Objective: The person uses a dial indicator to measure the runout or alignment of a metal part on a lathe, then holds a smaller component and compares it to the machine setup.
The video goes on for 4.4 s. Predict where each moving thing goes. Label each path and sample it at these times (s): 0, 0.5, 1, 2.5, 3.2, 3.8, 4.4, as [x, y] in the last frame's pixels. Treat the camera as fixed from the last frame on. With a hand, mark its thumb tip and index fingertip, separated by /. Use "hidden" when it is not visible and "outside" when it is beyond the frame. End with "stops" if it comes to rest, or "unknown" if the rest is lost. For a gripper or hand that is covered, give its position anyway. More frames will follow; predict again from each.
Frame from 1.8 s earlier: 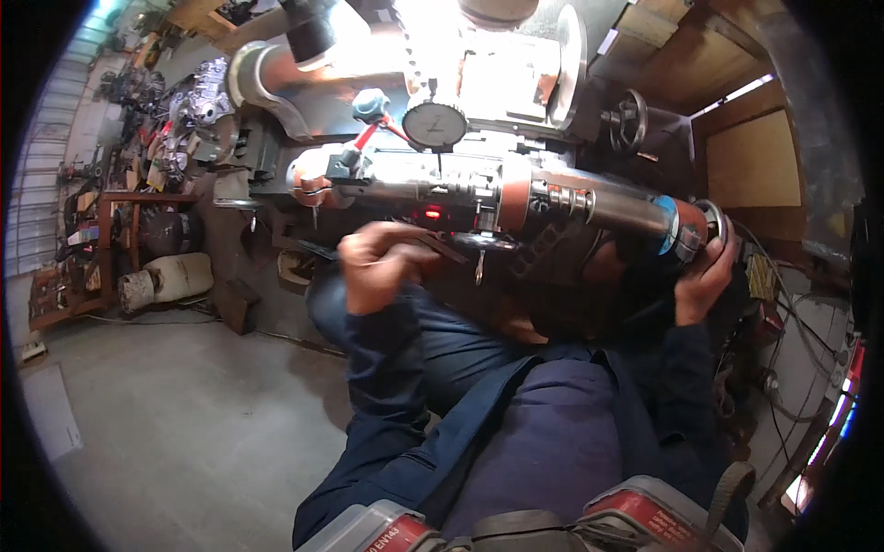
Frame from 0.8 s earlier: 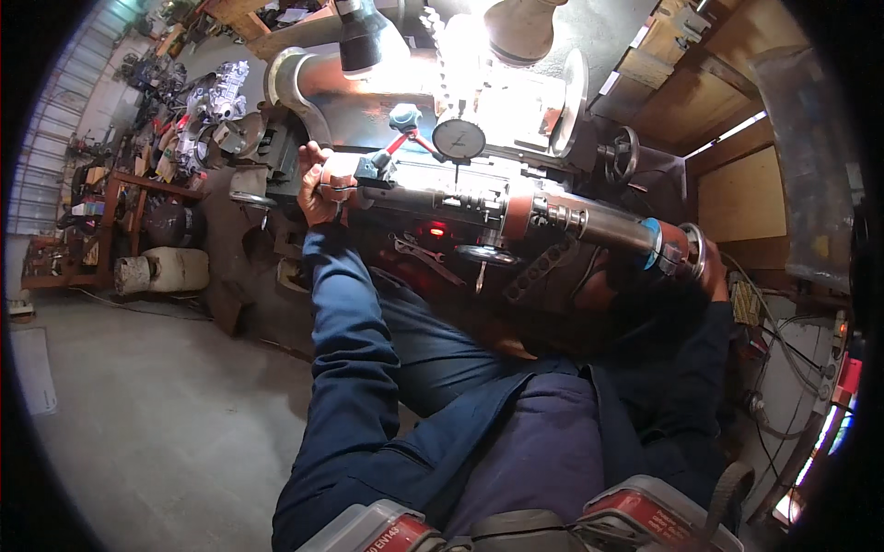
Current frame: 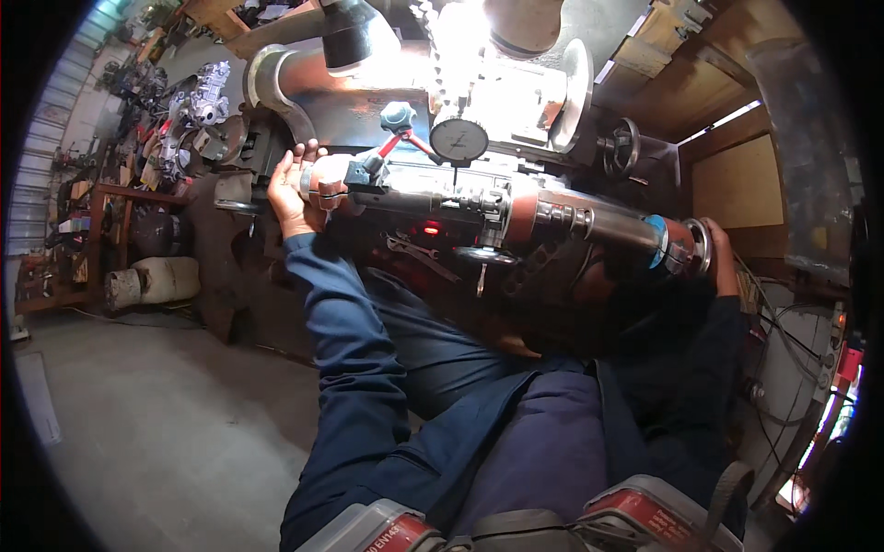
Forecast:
left hand: [285, 152]/[299, 148] [273, 142]/[319, 151] [306, 137]/[336, 162] [322, 186]/[311, 173] [446, 196]/[435, 185] [295, 172]/[320, 160] [304, 168]/[305, 160]
right hand: [701, 224]/[693, 226] [693, 271]/[689, 272] [710, 228]/[701, 232] [486, 221]/[482, 189] [487, 221]/[486, 188] [487, 220]/[485, 190] [688, 232]/[704, 206]

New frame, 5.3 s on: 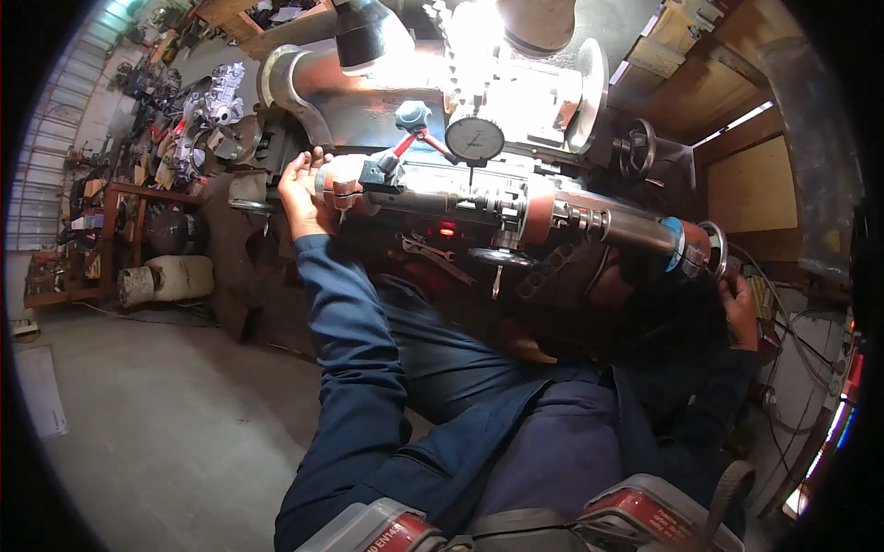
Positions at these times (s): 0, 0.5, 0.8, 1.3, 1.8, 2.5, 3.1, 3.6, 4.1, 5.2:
left hand: [299, 155]/[306, 156] [299, 155]/[306, 155] [300, 156]/[308, 155] [299, 154]/[307, 153] [299, 150]/[311, 150] [304, 143]/[328, 151] [308, 139]/[336, 152] [310, 137]/[342, 158] [320, 140]/[355, 161] [323, 169]/[338, 161]
right hand: [721, 279]/[717, 273] [724, 232]/[719, 236] [712, 238]/[706, 239] [712, 281]/[709, 276] [732, 239]/[723, 241] [713, 234]/[704, 236] [706, 266]/[701, 267] [729, 261]/[721, 264] [718, 227]/[709, 232] [601, 214]/[611, 171]

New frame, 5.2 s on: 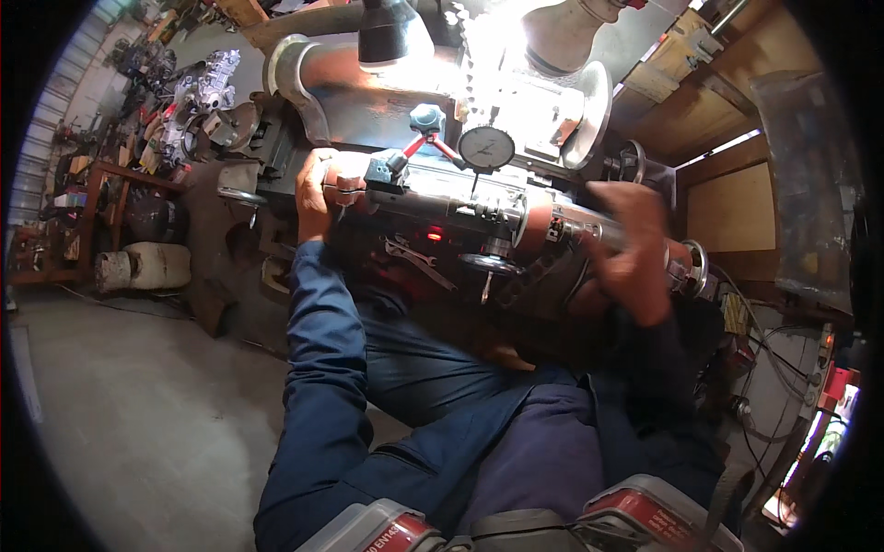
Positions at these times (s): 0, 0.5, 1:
left hand: [322, 163]/[338, 156] [323, 148]/[353, 163] [311, 142]/[340, 166]
right hand: [597, 227]/[610, 188] [506, 225]/[507, 199] [512, 224]/[513, 199]

